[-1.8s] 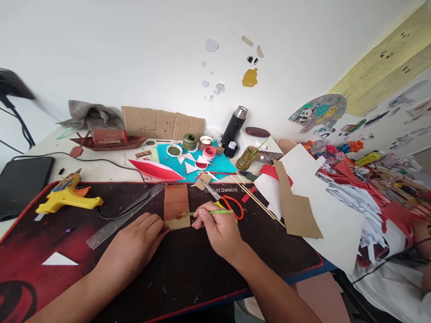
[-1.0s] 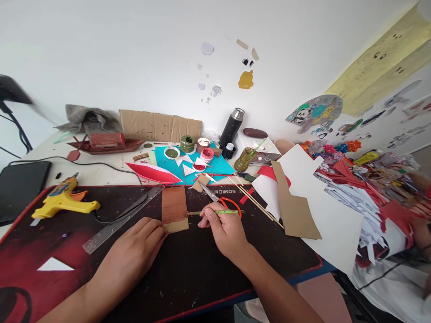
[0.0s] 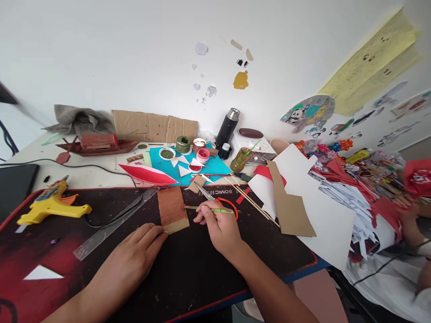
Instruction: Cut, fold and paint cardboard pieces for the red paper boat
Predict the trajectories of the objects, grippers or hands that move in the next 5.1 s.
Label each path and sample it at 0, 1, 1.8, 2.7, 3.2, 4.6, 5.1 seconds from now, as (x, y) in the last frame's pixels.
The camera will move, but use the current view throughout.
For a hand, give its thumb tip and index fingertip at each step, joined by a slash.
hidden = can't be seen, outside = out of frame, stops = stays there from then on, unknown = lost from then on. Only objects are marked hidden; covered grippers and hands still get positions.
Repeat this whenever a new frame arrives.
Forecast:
green-handled paintbrush: (209, 209) (215, 225) (209, 226) (214, 228) (219, 225) (216, 216) (213, 218)
left hand: (153, 246)/(169, 236) (148, 247)/(167, 237) (155, 247)/(171, 237) (161, 250)/(178, 239) (165, 231)/(179, 215) (163, 223)/(168, 195) (164, 222)/(167, 192)
right hand: (204, 206)/(195, 215) (210, 220)/(201, 231) (203, 221)/(195, 231) (208, 224)/(201, 234) (216, 220)/(205, 230) (217, 208)/(206, 221) (209, 209)/(199, 223)

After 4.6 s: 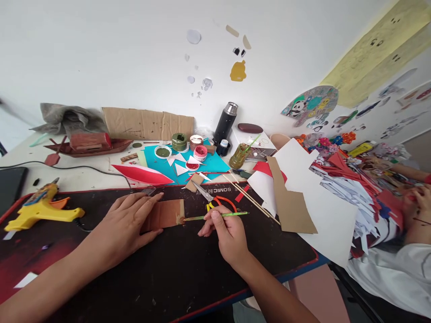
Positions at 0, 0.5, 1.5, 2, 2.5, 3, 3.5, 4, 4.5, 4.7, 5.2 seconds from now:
green-handled paintbrush: (213, 216) (210, 219) (207, 223) (214, 217) (208, 209) (204, 202) (207, 202) (206, 201) (205, 196) (206, 200) (209, 204)
right hand: (214, 208)/(203, 221) (205, 210)/(196, 224) (203, 217)/(195, 229) (210, 211)/(201, 223) (203, 203)/(196, 218) (198, 197)/(191, 209) (202, 195)/(196, 208) (201, 194)/(195, 209) (200, 193)/(194, 210) (200, 194)/(195, 211) (205, 198)/(199, 212)

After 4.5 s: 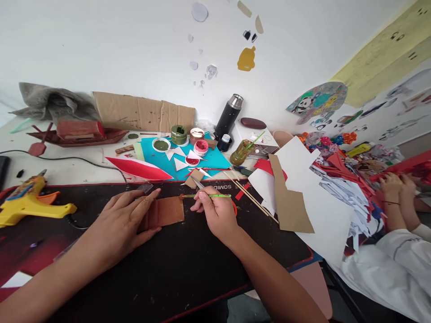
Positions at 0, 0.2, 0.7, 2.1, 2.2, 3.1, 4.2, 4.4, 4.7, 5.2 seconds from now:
green-handled paintbrush: (205, 196) (206, 200) (210, 204) (202, 210) (203, 204) (202, 194) (207, 209) (208, 215) (208, 223) (207, 226)
right hand: (202, 193)/(194, 209) (201, 195)/(195, 210) (206, 198)/(199, 212) (193, 204)/(189, 218) (195, 200)/(191, 215) (198, 188)/(192, 202) (198, 204)/(192, 218) (198, 209)/(193, 222) (200, 218)/(194, 231) (200, 222)/(193, 234)

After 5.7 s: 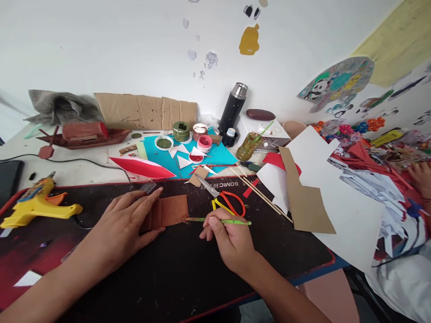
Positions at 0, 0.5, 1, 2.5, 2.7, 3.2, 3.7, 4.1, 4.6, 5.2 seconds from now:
green-handled paintbrush: (217, 221) (215, 212) (206, 208) (198, 206) (172, 221) (170, 215) (162, 213) (180, 222) (211, 208) (210, 210)
brown-painted cardboard strip: (165, 211) (165, 211) (162, 212) (159, 213) (159, 213) (157, 216) (153, 214) (162, 212) stops
left hand: (161, 222)/(162, 187) (162, 222)/(162, 187) (157, 236)/(155, 187) (144, 228)/(145, 189) stops
right hand: (209, 216)/(202, 231) (205, 208)/(199, 222) (198, 202)/(191, 214) (187, 202)/(181, 215) (158, 216)/(155, 227) (158, 212)/(157, 228) (144, 212)/(144, 225) (171, 214)/(167, 228) (206, 202)/(197, 218) (202, 205)/(195, 220)

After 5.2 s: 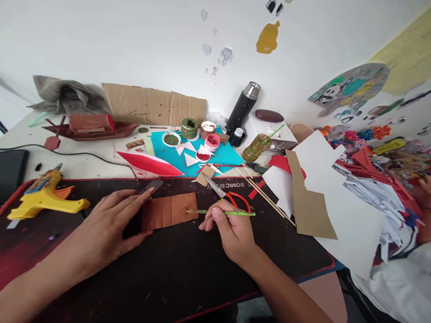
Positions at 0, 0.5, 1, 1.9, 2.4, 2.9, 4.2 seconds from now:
green-handled paintbrush: (220, 213) (217, 205) (221, 198) (224, 197) (233, 224) (201, 229) (182, 229)
right hand: (213, 207)/(204, 221) (209, 200)/(200, 211) (213, 190)/(205, 204) (219, 192)/(211, 204) (228, 217)/(219, 233) (195, 224)/(187, 239) (173, 224)/(168, 237)

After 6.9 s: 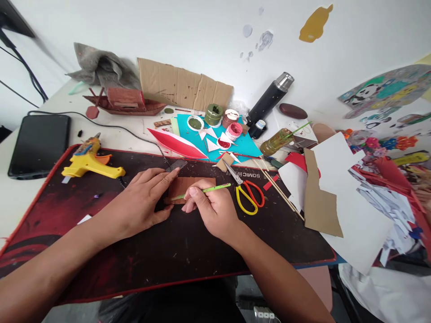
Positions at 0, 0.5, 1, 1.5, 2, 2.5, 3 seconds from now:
green-handled paintbrush: (199, 192) (229, 189) (238, 187) (243, 190) (221, 202) (215, 204) (255, 201)
right hand: (190, 186)/(186, 203) (223, 182)/(212, 196) (232, 180)/(220, 190) (238, 183)/(226, 192) (216, 197)/(205, 206) (211, 199)/(200, 209) (254, 193)/(239, 202)

